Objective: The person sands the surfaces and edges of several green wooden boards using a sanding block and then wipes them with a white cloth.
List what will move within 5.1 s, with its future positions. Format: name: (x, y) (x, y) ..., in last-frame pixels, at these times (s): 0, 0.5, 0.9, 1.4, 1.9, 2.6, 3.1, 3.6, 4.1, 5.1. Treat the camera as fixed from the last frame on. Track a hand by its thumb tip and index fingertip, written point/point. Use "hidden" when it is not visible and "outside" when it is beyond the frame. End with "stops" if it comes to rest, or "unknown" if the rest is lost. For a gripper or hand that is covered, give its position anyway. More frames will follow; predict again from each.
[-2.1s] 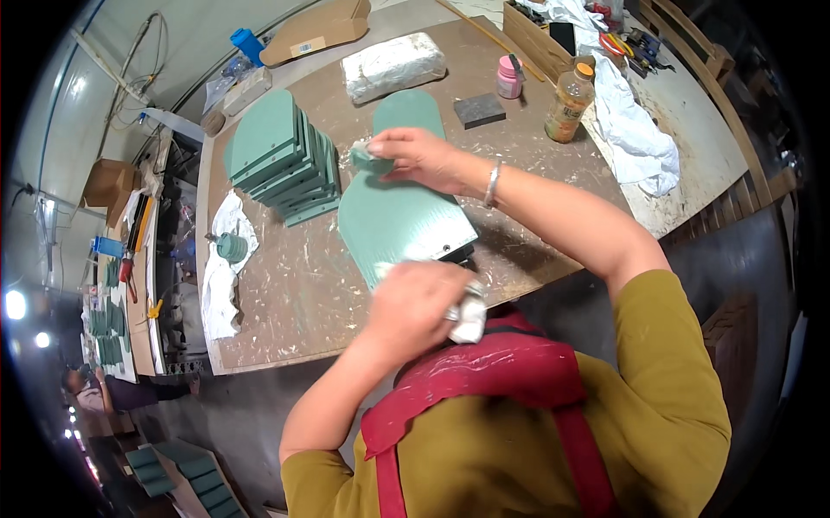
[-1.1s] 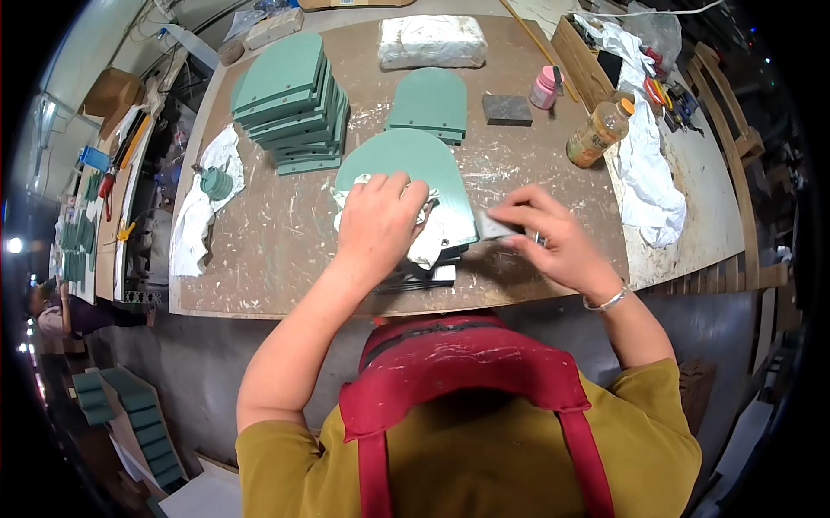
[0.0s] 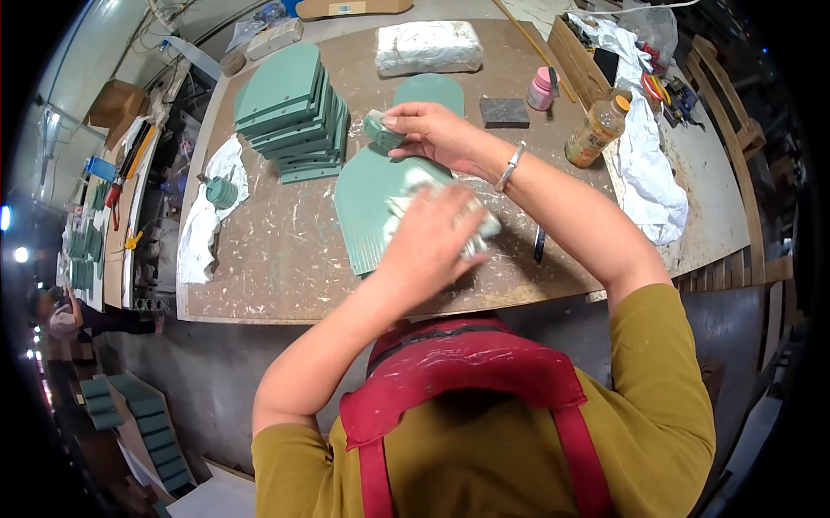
green-stained sanding sponge block: (381, 129) (380, 125) (479, 102) (503, 114) (457, 144) (307, 189) (312, 196) (370, 134) (379, 129) (395, 125)
small crumpled white cloth: (434, 211) (305, 252) (289, 252) stops
green arched wooden board: (396, 207) (396, 207) (396, 207) (349, 176) (377, 200) (396, 203) (397, 199) (380, 204) (384, 201) (386, 196)
left hand: (473, 251)/(482, 212) (294, 245)/(283, 234) (443, 280)/(420, 204) (291, 183)/(302, 161) (330, 213)/(341, 213) (363, 217)/(367, 220) (362, 214)/(368, 221) (357, 217)/(367, 218) (355, 216)/(364, 217) (348, 214)/(353, 224)
right hand: (385, 118)/(380, 124) (387, 115)/(377, 117) (501, 95)/(481, 93) (527, 112)/(506, 101) (472, 137)/(455, 132) (318, 201)/(309, 181) (325, 205)/(319, 191) (380, 147)/(374, 134) (389, 142)/(385, 129) (395, 130)/(405, 120)

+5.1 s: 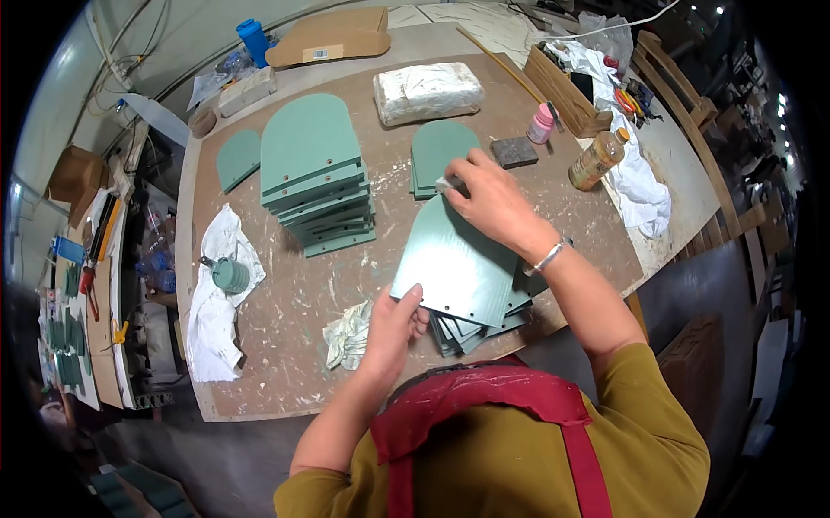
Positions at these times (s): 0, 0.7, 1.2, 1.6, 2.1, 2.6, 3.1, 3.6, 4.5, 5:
green-stained sanding sponge block: (449, 185) (547, 186) (495, 181) (468, 189) (464, 196) (478, 193) (505, 209) (526, 241) (530, 214) (532, 238)
green arched wooden board: (456, 259) (466, 262) (468, 262) (468, 259) (467, 263) (462, 264) (465, 265) (460, 265) (474, 266) (470, 266)
left hand: (418, 284)/(420, 292) (493, 309)/(496, 259) (472, 318)/(492, 273) (466, 320)/(491, 269) (471, 323)/(490, 266) (466, 325)/(486, 269) (466, 324)/(484, 267) (467, 322)/(481, 262) (495, 307)/(488, 256) (493, 303)/(485, 255)
right hand: (452, 191)/(456, 179) (554, 184)/(545, 176) (506, 189)/(493, 166) (484, 193)/(459, 178) (481, 201)/(453, 188) (493, 197)/(467, 188) (521, 218)/(501, 200) (540, 253)/(528, 231) (542, 223)/(532, 203) (542, 250)/(534, 228)

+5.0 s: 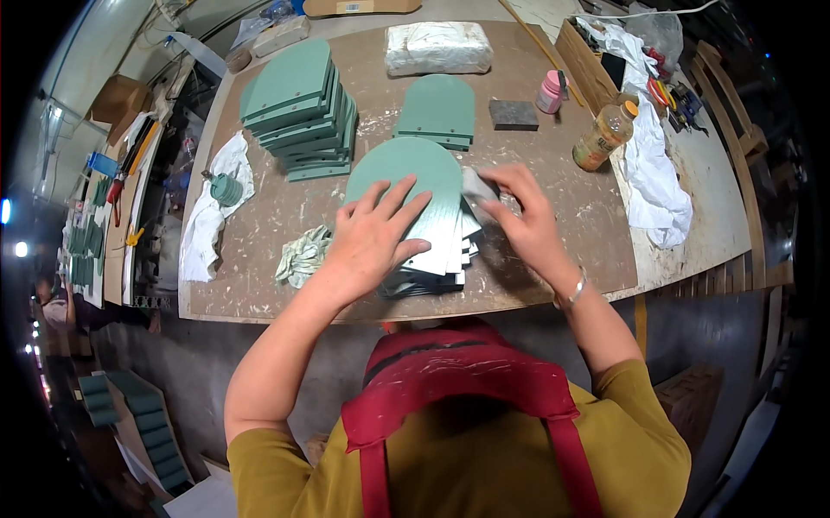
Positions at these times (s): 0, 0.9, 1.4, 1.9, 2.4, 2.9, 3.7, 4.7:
green-stained sanding sponge block: (477, 189) (487, 280) (479, 281) (317, 295) (371, 284) (422, 109) (394, 139) (408, 154)
green arched wooden board: (405, 205) (413, 206) (421, 213) (421, 213) (429, 215) (423, 207) (426, 213) (411, 212)
left hand: (423, 250)/(424, 197) (419, 237)/(433, 185) (437, 241)/(454, 183) (441, 238)/(449, 179) (435, 253)/(442, 206) (440, 271)/(451, 223) (442, 276)/(452, 226) (324, 248)/(318, 221)
right hand: (487, 204)/(481, 179) (484, 301)/(492, 272) (468, 290)/(492, 274) (320, 322)/(316, 297) (378, 305)/(381, 278) (430, 119)/(429, 103) (404, 147)/(396, 134) (420, 156)/(414, 148)

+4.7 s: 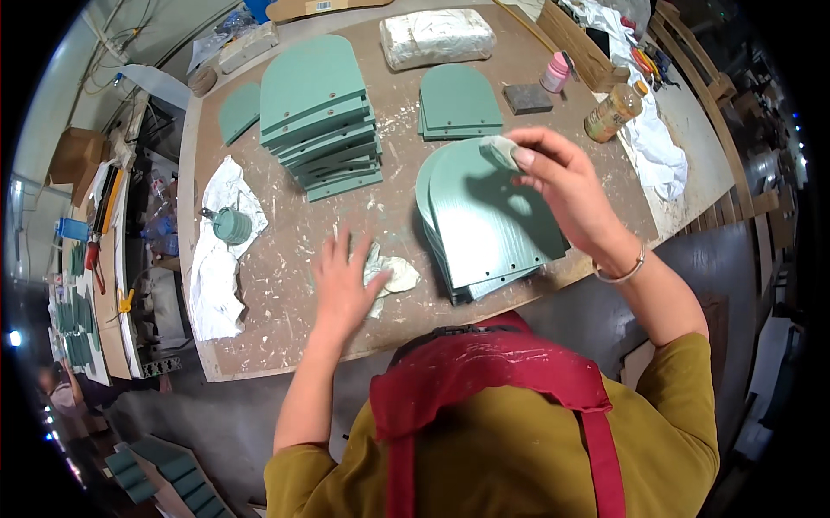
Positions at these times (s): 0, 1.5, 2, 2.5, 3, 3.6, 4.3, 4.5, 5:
green-stained sanding sponge block: (501, 153) (459, 247) (603, 142) (477, 127) (561, 134) (592, 119) (562, 144) (580, 135) (600, 165)
small crumpled white cloth: (385, 275) (488, 124) (492, 113) (525, 304) (388, 239) (374, 252) (359, 266) stops
green arched wooden board: (490, 214) (490, 214) (490, 214) (490, 214) (490, 214) (520, 180) (474, 220) (464, 213) (470, 121)
left hand: (379, 266)/(365, 238) (474, 119)/(471, 102) (458, 109)/(487, 84) (499, 307)/(531, 286) (416, 250)/(402, 249) (495, 217)/(495, 202) (428, 234)/(405, 232) (408, 197)/(403, 205) (414, 119)/(409, 127)
right hand: (519, 154)/(501, 145) (464, 260)/(460, 238) (619, 164)/(606, 141) (493, 120)/(480, 119) (581, 138)/(567, 133) (617, 129)/(598, 112) (584, 149)/(571, 140) (601, 142)/(591, 134) (615, 170)/(608, 164)

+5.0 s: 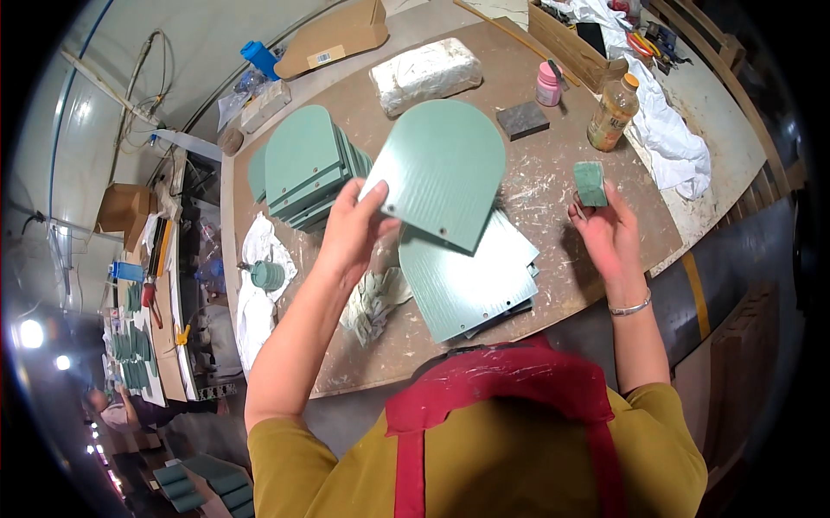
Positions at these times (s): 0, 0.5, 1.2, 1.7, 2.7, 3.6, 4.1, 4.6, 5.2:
green-stained sanding sponge block: (590, 184) (600, 220) (589, 183) (417, 193) (267, 270) (277, 256) (254, 262) (255, 271) (270, 258)
green arched wooden board: (438, 171) (442, 132) (441, 138) stops
left hand: (382, 182)/(383, 188) (413, 139)/(414, 143) (340, 289)/(345, 280) (316, 346)/(320, 339) (255, 261)/(254, 262) (242, 251)/(246, 253) (239, 246)/(245, 249) (245, 247)/(251, 253) (246, 268)/(245, 267)
right hand: (607, 187)/(600, 180) (617, 222)/(608, 212) (608, 183)/(587, 178) (429, 188)/(413, 176) (266, 262)/(265, 264) (284, 265)/(275, 248) (263, 256)/(249, 258) (264, 262)/(253, 265) (266, 256)/(272, 256)

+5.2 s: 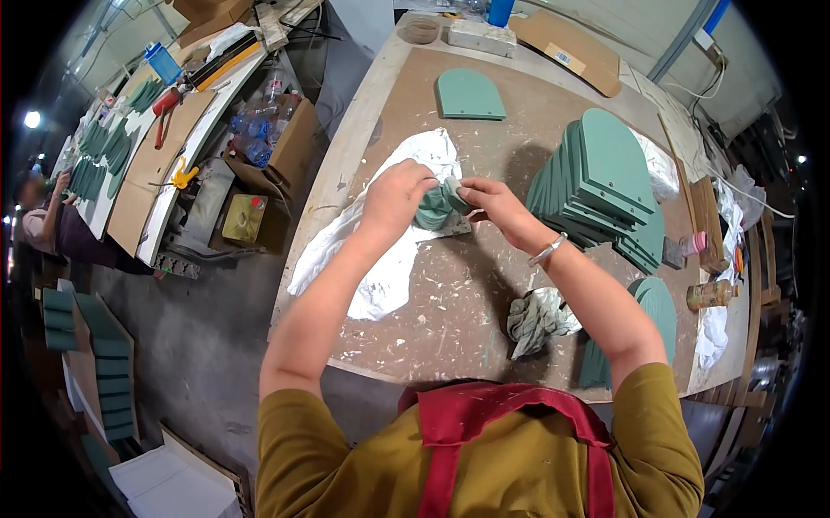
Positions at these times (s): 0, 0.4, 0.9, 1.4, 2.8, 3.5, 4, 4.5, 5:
green-stained sanding sponge block: (455, 194) (457, 192) (451, 189) (549, 229) (622, 375) (621, 359) (646, 309) (628, 315) (647, 277)
green arched wooden board: (648, 317) (648, 317) (648, 317) (648, 317) (642, 331) (643, 329) (636, 340) (638, 340) (642, 332)
left hand: (431, 183)/(427, 180) (431, 183)/(426, 182) (420, 173)/(414, 172) (414, 170)/(407, 156) (638, 379)/(659, 356) (637, 380)/(658, 358) (636, 382)/(656, 359) (637, 378)/(654, 355) (637, 376)/(652, 353)
right hand: (460, 190)/(452, 191) (459, 188)/(452, 198) (462, 195)/(459, 187) (569, 224)/(541, 221) (634, 371)/(624, 365) (630, 365)/(628, 357) (655, 316)/(652, 302) (639, 319)/(634, 308) (652, 287)/(652, 272)

